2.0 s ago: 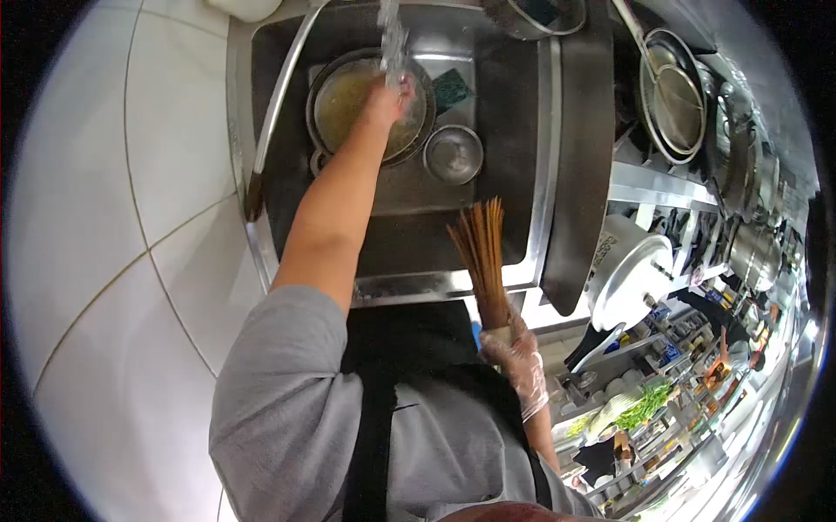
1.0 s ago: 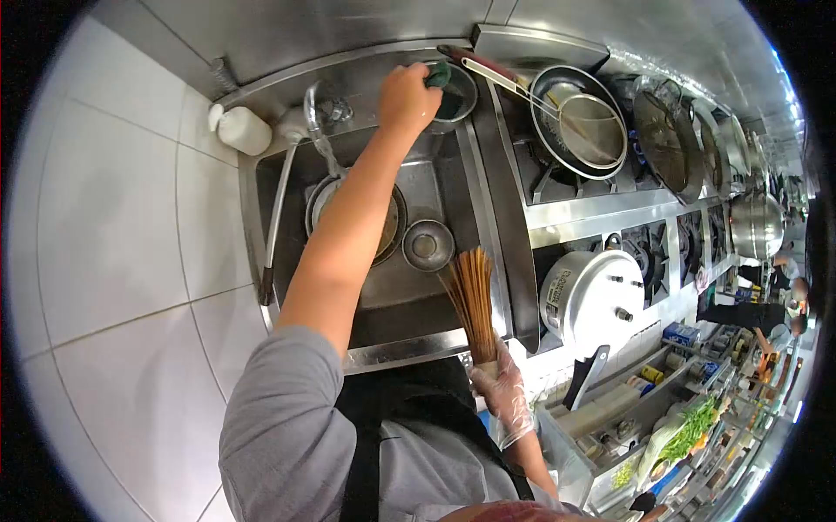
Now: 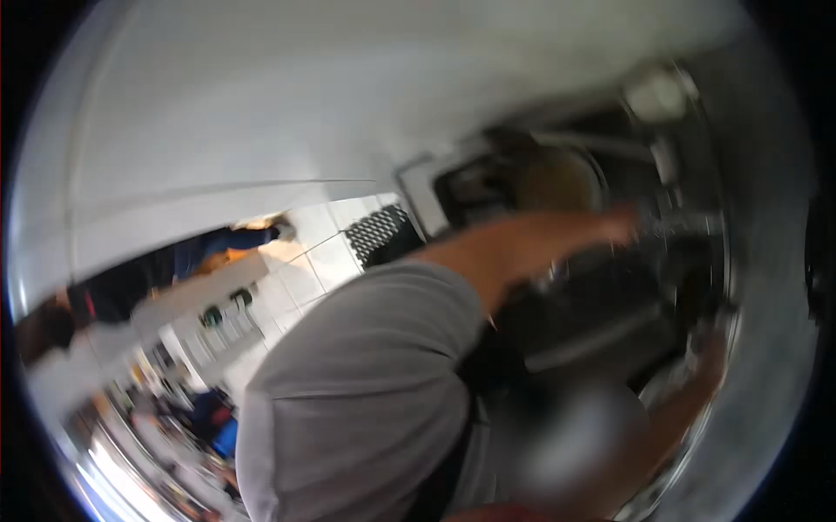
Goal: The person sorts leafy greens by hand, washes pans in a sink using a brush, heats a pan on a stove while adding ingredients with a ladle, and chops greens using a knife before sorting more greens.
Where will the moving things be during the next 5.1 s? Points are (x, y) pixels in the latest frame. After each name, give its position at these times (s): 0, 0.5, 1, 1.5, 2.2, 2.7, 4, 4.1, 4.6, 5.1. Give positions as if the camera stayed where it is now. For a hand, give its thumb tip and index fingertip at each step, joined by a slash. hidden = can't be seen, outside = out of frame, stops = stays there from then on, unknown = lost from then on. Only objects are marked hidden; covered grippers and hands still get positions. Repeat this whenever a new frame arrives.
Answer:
bamboo wok brush: (696, 303) (642, 250) (606, 260) (562, 267) (565, 273) (559, 250) (552, 287) (532, 294) (571, 284) (580, 263)
silver wok pan with black handle: (555, 183) (550, 197) (559, 196) (560, 224) (559, 225) (557, 238) (566, 223) (569, 223) (559, 226) (563, 258)
left hand: (628, 235)/(628, 234) (497, 210)/(494, 191) (521, 231)/(515, 237) (486, 252)/(474, 252) (471, 292)/(461, 285) (472, 301)/(466, 294) (468, 270)/(462, 263) (470, 268)/(464, 261) (468, 287)/(461, 277) (480, 310)/(474, 299)
right hand: (704, 327)/(700, 329) (646, 283)/(650, 278) (609, 288)/(604, 279) (546, 294)/(558, 278) (539, 301)/(563, 279) (534, 278)/(539, 269) (547, 348)/(542, 314) (531, 344)/(540, 318) (555, 324)/(575, 306) (535, 301)/(537, 292)

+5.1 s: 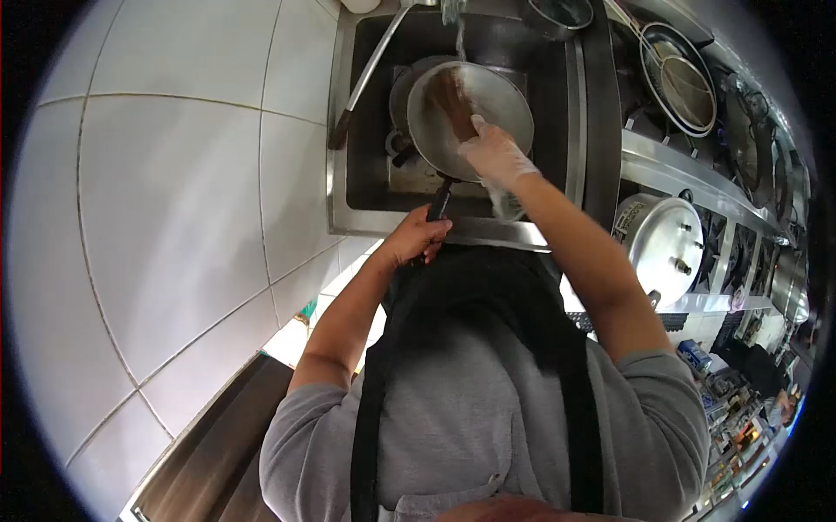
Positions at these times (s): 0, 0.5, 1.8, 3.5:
bamboo wok brush: (457, 108) (459, 129) (464, 111) hidden
silver wok pan with black handle: (470, 121) (469, 94) (463, 104) (464, 88)
left hand: (452, 221)/(442, 222) (453, 186)/(441, 191) (450, 203)/(443, 206) (424, 189)/(429, 185)
right hand: (473, 167)/(472, 161) (508, 150)/(491, 126) (504, 157)/(481, 138) (507, 388)/(510, 385)

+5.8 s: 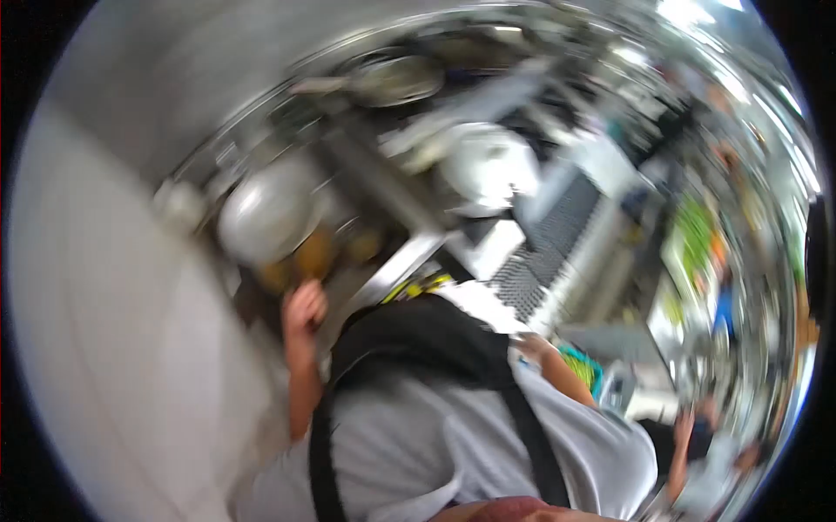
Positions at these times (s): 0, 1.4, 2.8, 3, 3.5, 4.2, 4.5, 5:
silver wok pan with black handle: (270, 213) (276, 212) (263, 220) (256, 221) (253, 234) (251, 279) (238, 288) (295, 251)
long steel ladle: (221, 244) (221, 244) (221, 244) (221, 244) (221, 244) (221, 244) (215, 217) (388, 281)
chrome tap handle: (239, 170) (239, 170) (239, 170) (239, 170) (234, 167) (224, 160) stops
left hand: (298, 284)/(309, 291) (308, 282)/(306, 298) (308, 292)/(306, 294) (308, 292)/(306, 293) (311, 302)/(308, 305) (334, 364)/(329, 363) (345, 382)/(333, 380) (361, 406)/(351, 396)
right hand: (509, 345)/(517, 333) (510, 338)/(505, 331) (388, 214)/(398, 214) (292, 141)/(297, 143) (250, 173)/(233, 174) (310, 253)/(306, 251) (276, 290)/(273, 286) (418, 316)/(417, 309)

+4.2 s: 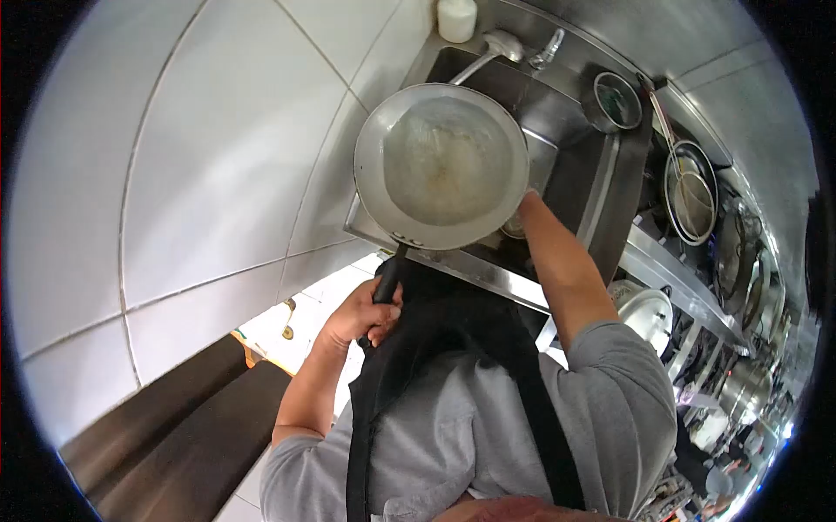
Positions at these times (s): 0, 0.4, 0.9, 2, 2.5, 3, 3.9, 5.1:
silver wok pan with black handle: (441, 166) (435, 163) (505, 237) (671, 438) (679, 386) (679, 377) stops
long steel ladle: (460, 77) (479, 64) (526, 391) (599, 521) (643, 489) (696, 441) (705, 402) (696, 410)
left hand: (398, 311)/(395, 299) (389, 355)/(383, 334) (373, 383)/(377, 366) (617, 471)/(618, 468) (637, 427)/(637, 423) (645, 421)/(644, 418) (651, 418)/(648, 414) (644, 417)/(640, 411)
right hand: (491, 182)/(490, 175) (434, 160)/(437, 154) (476, 348)/(483, 342) (528, 505)/(525, 505) (585, 494)/(584, 493) (668, 447)/(665, 446) (686, 409)/(686, 403) (673, 429)/(677, 416)

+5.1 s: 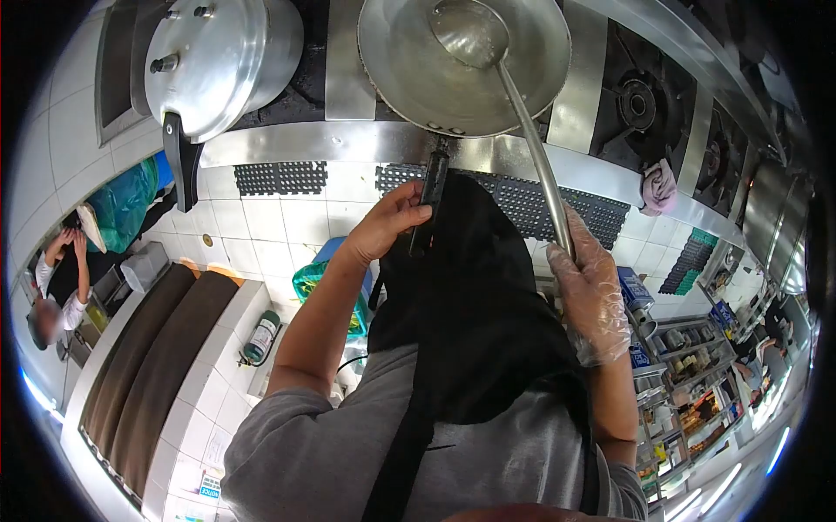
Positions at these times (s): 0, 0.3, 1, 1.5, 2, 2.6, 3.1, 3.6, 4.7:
long steel ladle: (529, 130) (535, 137) (546, 198) (543, 210) (535, 215) (537, 211) (537, 203) (535, 200) (541, 180)
left hand: (432, 209)/(437, 197) (423, 206)/(428, 198) (414, 207)/(412, 212) (402, 222)/(388, 226) (399, 221)/(387, 227) (395, 220)/(385, 226) (388, 218)/(380, 225) (386, 216)/(378, 223) (389, 220)/(386, 224)
right hand: (558, 249)/(566, 206) (564, 262)/(568, 224) (589, 303)/(562, 268) (590, 326)/(559, 288) (588, 339)/(553, 298) (559, 340)/(560, 291) (559, 339)/(571, 290) (559, 340)/(575, 286) (575, 339)/(593, 281)

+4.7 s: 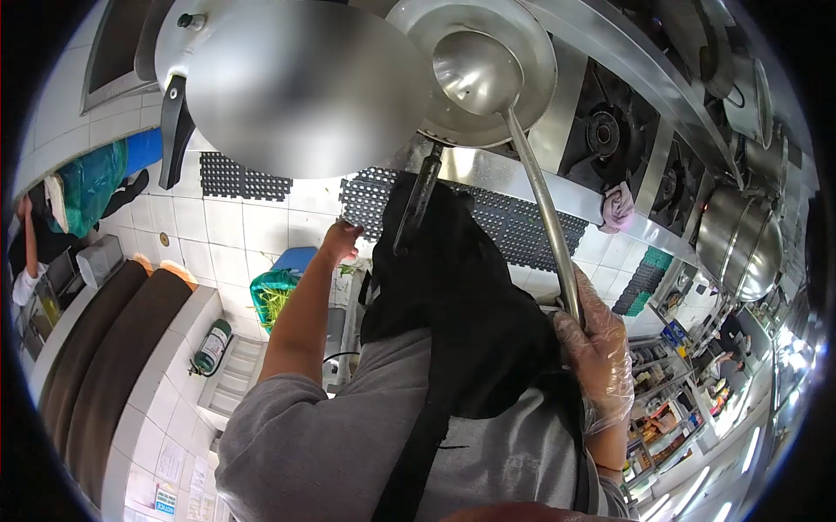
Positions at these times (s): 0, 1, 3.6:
long steel ladle: (536, 180) hidden (598, 159)
left hand: (361, 227)/(357, 231) (380, 303)/(376, 295) (395, 183)/(409, 193)

